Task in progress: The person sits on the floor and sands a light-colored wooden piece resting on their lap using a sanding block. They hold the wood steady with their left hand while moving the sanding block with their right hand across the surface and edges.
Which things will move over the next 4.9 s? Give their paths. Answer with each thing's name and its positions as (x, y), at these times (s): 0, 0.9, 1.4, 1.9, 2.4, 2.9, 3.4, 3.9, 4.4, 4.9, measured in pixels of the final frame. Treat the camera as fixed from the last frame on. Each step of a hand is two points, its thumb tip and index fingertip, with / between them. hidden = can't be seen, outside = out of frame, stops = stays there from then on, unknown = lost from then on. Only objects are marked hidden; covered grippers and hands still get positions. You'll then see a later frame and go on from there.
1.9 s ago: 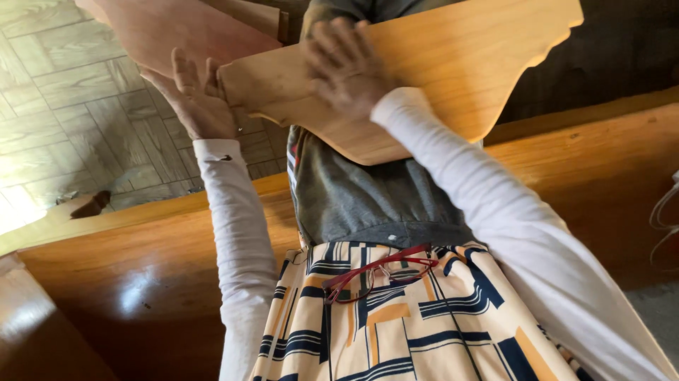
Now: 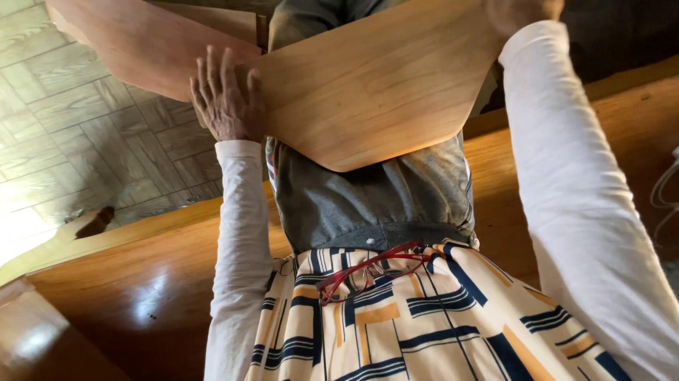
left hand: (255, 71)/(228, 50) (175, 98)/(158, 65) (291, 73)/(256, 44) (288, 73)/(254, 44) (269, 69)/(256, 48) (265, 70)/(245, 47) (195, 76)/(181, 50) (148, 90)/(151, 67) (149, 97)/(154, 73) (132, 99)/(142, 74)
right hand: outside/(470, 5) (217, 142)/(189, 110) (431, 22)/(434, 4) unknown

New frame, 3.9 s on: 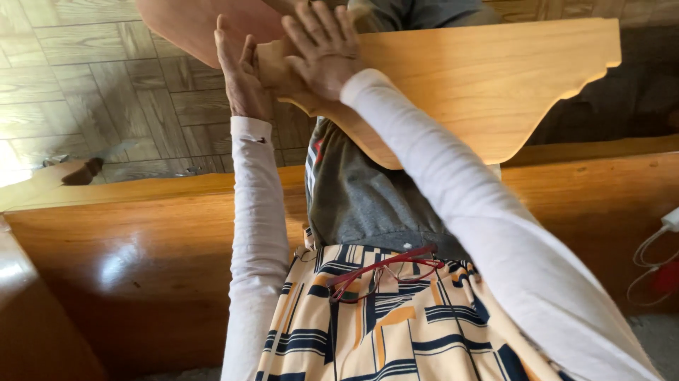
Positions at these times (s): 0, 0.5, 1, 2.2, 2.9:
left hand: (218, 39)/(220, 17) (218, 47)/(222, 24) (203, 43)/(211, 21) (349, 54)/(322, 19) (344, 53)/(313, 18)
right hand: (286, 60)/(287, 17) (302, 108)/(293, 66) (383, 152)/(382, 107) (434, 131)/(449, 90) (541, 24)/(559, 6)

